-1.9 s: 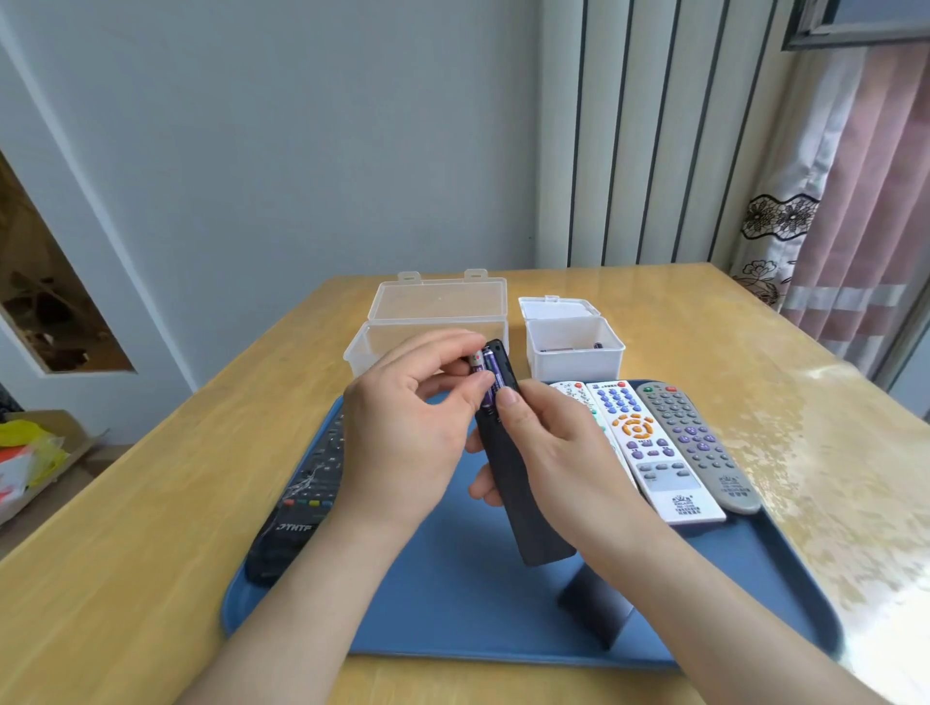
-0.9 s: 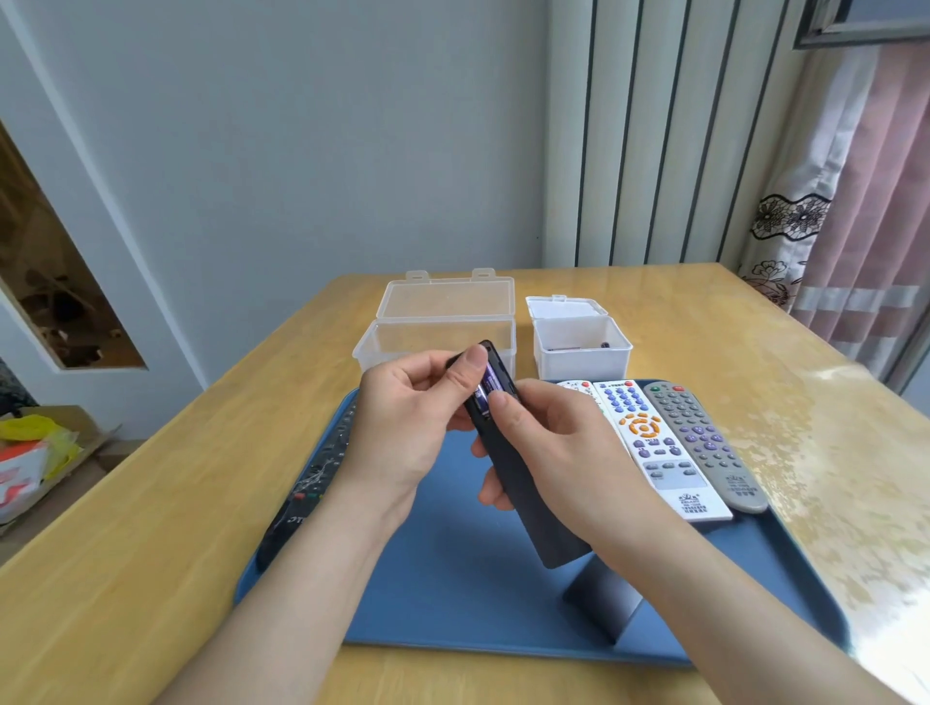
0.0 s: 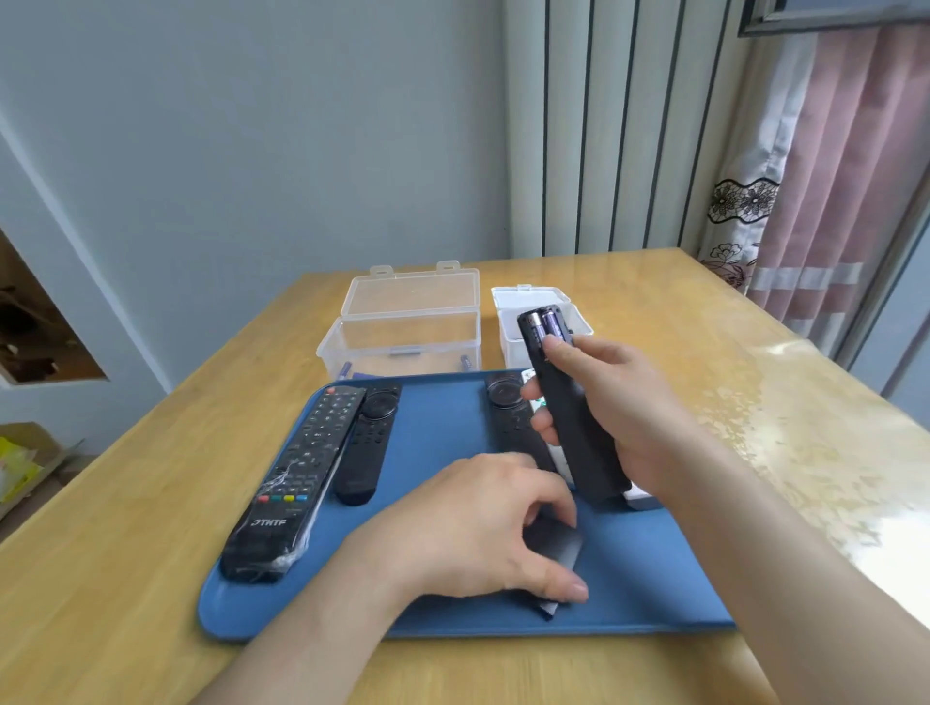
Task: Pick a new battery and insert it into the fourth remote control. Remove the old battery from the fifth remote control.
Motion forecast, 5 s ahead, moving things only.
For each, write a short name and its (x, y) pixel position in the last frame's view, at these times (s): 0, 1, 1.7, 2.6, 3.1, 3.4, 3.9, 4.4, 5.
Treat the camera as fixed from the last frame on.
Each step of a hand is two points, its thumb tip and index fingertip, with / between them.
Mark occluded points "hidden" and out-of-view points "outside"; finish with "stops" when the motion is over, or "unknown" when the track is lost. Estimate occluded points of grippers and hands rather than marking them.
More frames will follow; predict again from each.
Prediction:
flat slim black remote: (573, 407) (491, 443) (491, 439) (461, 403) (461, 438) (458, 423) (445, 430) stops
short black battery cover: (554, 555) (451, 373) (463, 371) hidden hidden hidden hidden hidden hidden
rounded black remote: (368, 440) (368, 440) (368, 440) (368, 440) (368, 440) (368, 440) (372, 411) (421, 388) (452, 384)
long curved black battery cover: hidden hidden hidden hidden hidden hidden hidden (414, 417) (462, 423)
left hand: (589, 588)/(576, 523) (451, 358)/(443, 340) (472, 371)/(467, 332) (485, 415)/(462, 391) (483, 445)/(465, 391) (483, 491)/(492, 439) (392, 433)/(383, 421) (429, 383)/(413, 348) (454, 356)/(451, 371)
right hand: (541, 335)/(528, 358) (480, 360)/(441, 398) (486, 352)/(442, 410) (488, 385)/(498, 428) (490, 471)/(495, 431) (481, 488)/(463, 454) (452, 475)/(450, 434) (448, 405)/(428, 386) (456, 389)/(431, 406)

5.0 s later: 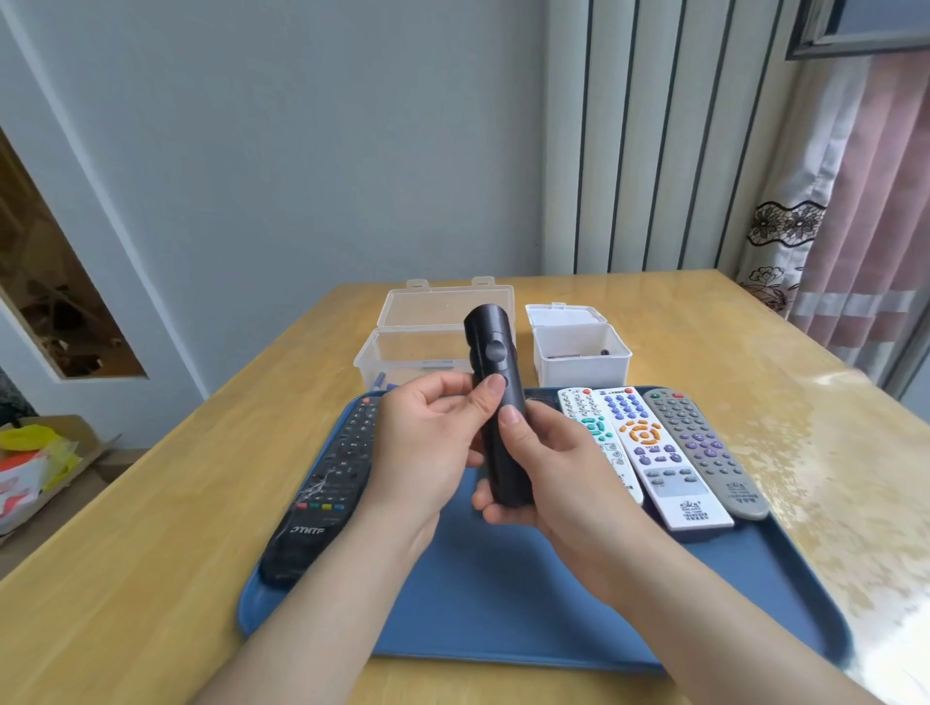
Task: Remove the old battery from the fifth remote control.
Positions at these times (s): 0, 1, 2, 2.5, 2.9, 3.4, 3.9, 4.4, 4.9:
rounded black remote: (500, 404) (544, 411) (576, 378) (551, 383) (551, 389) (546, 380) (539, 378) (548, 385) (541, 388)
long curved black battery cover: (506, 443) (543, 434) (543, 578) stops
purple battery: hidden hidden (569, 429) (539, 438) stops
purple battery: hidden hidden (584, 433) (555, 443) (554, 444) (553, 437) (550, 434) (556, 430) (550, 435)
left hand: (497, 375)/(492, 389) (569, 460)/(550, 362) (512, 467)/(508, 484) (542, 455)/(554, 403) (536, 460)/(561, 395) (528, 450)/(562, 381) (519, 449)/(543, 401) (545, 460)/(553, 406) (537, 445)/(546, 406)
right hand: (498, 408)/(471, 423) (562, 378)/(514, 386) (570, 404)/(541, 389) (549, 422)/(516, 385) (549, 436)/(520, 390) (556, 421)/(508, 394) (545, 411)/(505, 393) (552, 410)/(514, 394) (546, 421)/(508, 399)

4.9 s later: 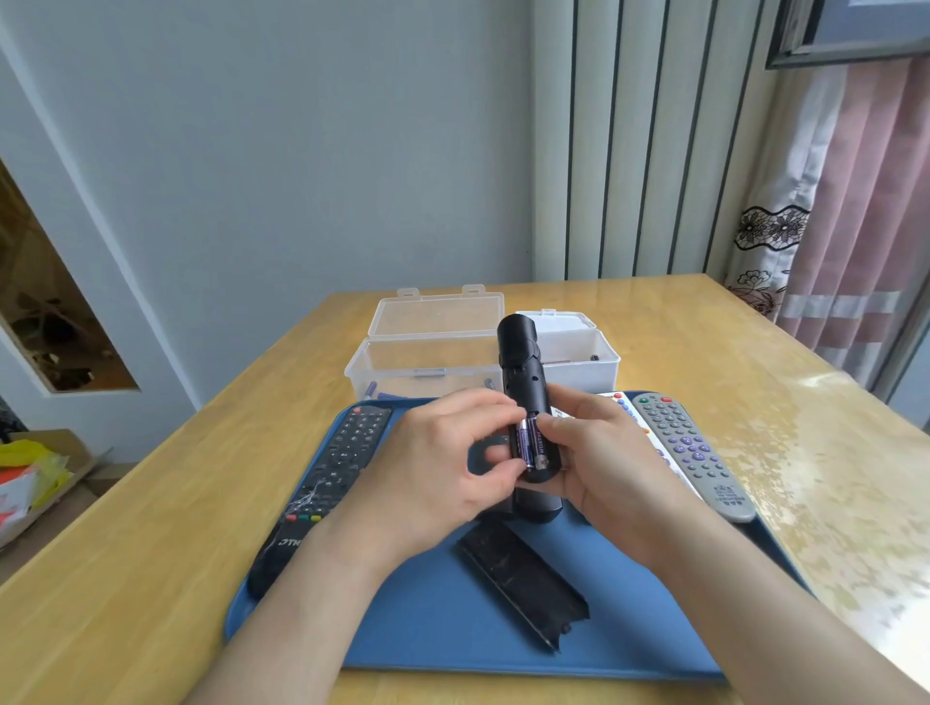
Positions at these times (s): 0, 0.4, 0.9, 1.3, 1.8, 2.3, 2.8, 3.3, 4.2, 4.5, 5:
rounded black remote: (527, 395) (527, 392) (491, 390) (489, 410) (491, 466) (496, 459) (518, 436) (490, 448) (488, 391) (458, 367) (484, 369)
purple battery: (525, 443) (524, 442) (519, 440) (512, 435) (528, 402) (530, 405) (535, 414) (396, 395) hidden hidden hidden
purple battery: (538, 442) (539, 442) (532, 447) (525, 425) (515, 394) (520, 400) (526, 405) (531, 409) (529, 413) (516, 412) (493, 411)
left hand: (524, 453)/(533, 413) (514, 452)/(533, 410) (502, 404)/(501, 380) (458, 384)/(456, 333) (512, 412)/(508, 374) (520, 420)/(520, 379) (522, 422)/(561, 365) (407, 362)/(426, 350) (432, 364)/(411, 368) (503, 389)/(510, 415) (502, 423)/(525, 416)
right hand: (534, 428)/(496, 407) (534, 422)/(497, 404) (505, 420)/(474, 399) (510, 434)/(492, 396) (519, 391)/(505, 382) (517, 382)/(496, 378) (542, 408)/(524, 399) (543, 389)/(526, 389) (539, 402)/(540, 391) (503, 413)/(500, 398) (493, 443)/(509, 398)

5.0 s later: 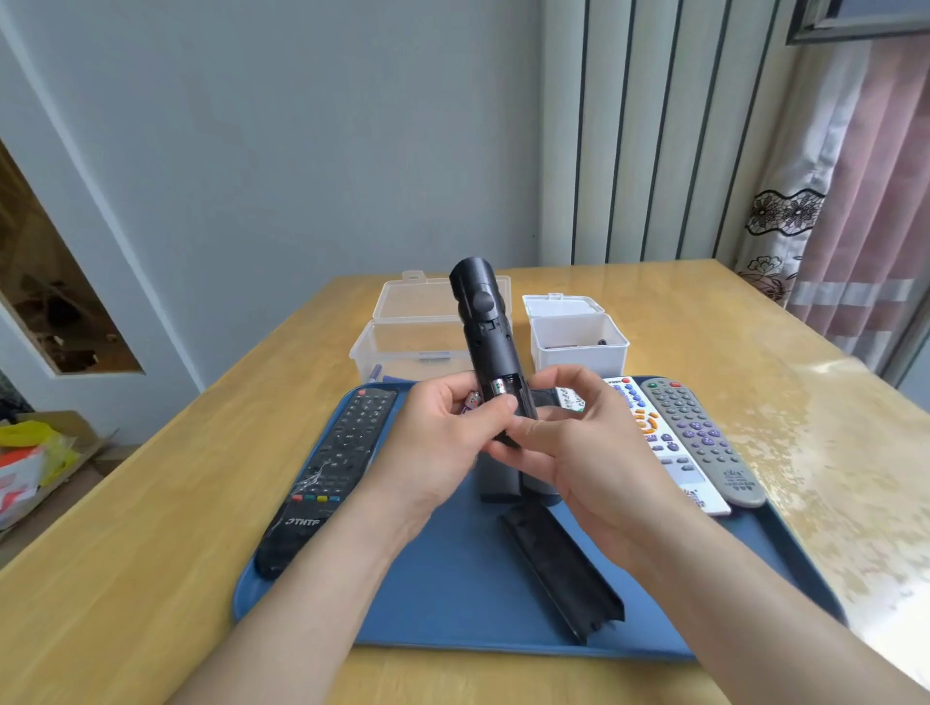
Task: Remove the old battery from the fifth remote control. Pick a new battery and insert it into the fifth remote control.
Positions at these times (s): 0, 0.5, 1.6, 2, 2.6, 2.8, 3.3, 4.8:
rounded black remote: (493, 350) (521, 354) (541, 350) (579, 343) (640, 256) (605, 264) (503, 298) (535, 274)
purple battery: (501, 392) (519, 424) (514, 397) (479, 385) (580, 316) hidden hidden hidden
blue and yellow battery: hidden hidden hidden hidden (439, 345) (439, 346) (440, 350) (490, 289)
left hand: (511, 405)/(534, 398) (526, 433)/(544, 403) (525, 405)/(524, 336) (476, 380)/(501, 379) (580, 316)/(591, 307) (550, 293)/(567, 292) (421, 342)/(445, 344) (478, 293)/(483, 290)
right hand: (501, 425)/(518, 380) (511, 407)/(490, 388) (515, 390)/(489, 398) (567, 376)/(546, 374) (631, 300)/(612, 287) (600, 300)/(581, 291) (501, 309)/(506, 333) (514, 291)/(513, 300)

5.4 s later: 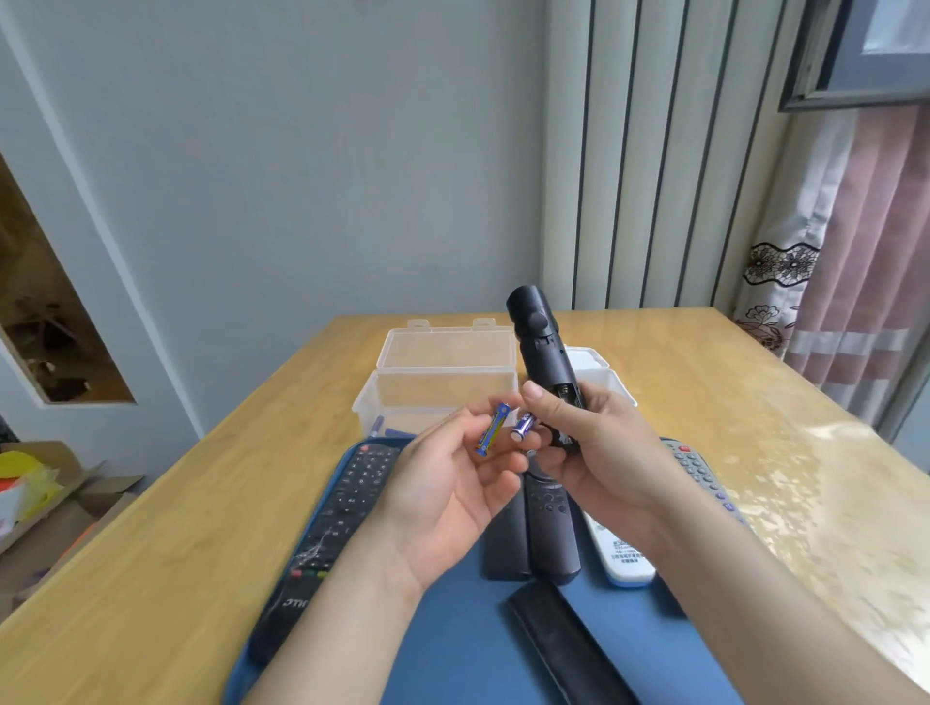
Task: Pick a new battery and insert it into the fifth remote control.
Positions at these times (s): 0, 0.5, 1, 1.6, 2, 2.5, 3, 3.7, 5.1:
rounded black remote: (546, 365) (568, 415) (550, 431) (569, 419) (542, 418) (555, 416) (551, 428) (553, 421) (559, 415)
long curved black battery cover: (573, 654) (573, 654) (573, 654) (573, 654) (573, 654) (573, 654) (573, 654) (573, 654) (553, 442)
blue and yellow battery: (493, 429) (522, 475) (486, 453) (498, 463) (505, 470) (488, 454) (537, 464) (550, 478) hidden
purple battery: (523, 426) (552, 459) (532, 448) (582, 493) (557, 471) (562, 470) (563, 477) (563, 479) hidden
left hand: (497, 417)/(529, 400) (558, 476)/(572, 428) (561, 458)/(550, 447) (613, 509)/(603, 438) (574, 493)/(549, 427) (541, 463)/(535, 428) (531, 427)/(519, 426) (546, 449)/(552, 432) (550, 462)/(547, 401)
right hand: (522, 391)/(519, 396) (570, 405)/(543, 440) (571, 410)/(514, 435) (601, 400)/(538, 424) (558, 415)/(510, 424) (542, 451)/(513, 438) (549, 437)/(524, 445) (545, 431)/(515, 434) (569, 421)/(524, 419)

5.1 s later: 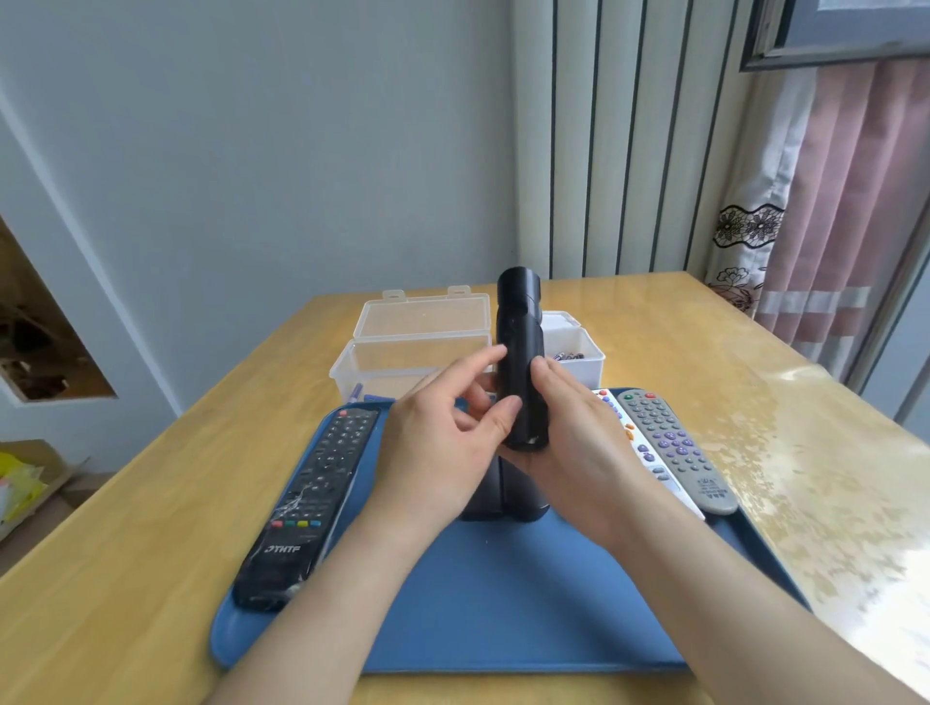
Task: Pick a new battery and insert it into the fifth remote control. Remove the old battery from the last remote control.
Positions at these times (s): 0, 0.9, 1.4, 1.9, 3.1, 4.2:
rounded black remote: (522, 358) (482, 382) (461, 400) (437, 415) (441, 458) (426, 507)
long curved black battery cover: (523, 392) (490, 410) (478, 433) hidden hidden hidden
large black remote in plastic wrap: (308, 501) (308, 501) (308, 501) hidden (315, 519) (435, 399)
left hand: (515, 402)/(510, 344) (533, 479)/(488, 313) (517, 489)/(505, 329) (439, 407)/(444, 362) (350, 475)/(339, 452) (448, 349)/(438, 304)
right hand: (532, 363)/(490, 364) (492, 388)/(461, 393) (481, 414)/(483, 445) (424, 441)/(418, 429) (436, 491)/(439, 462) (465, 417)/(431, 431)

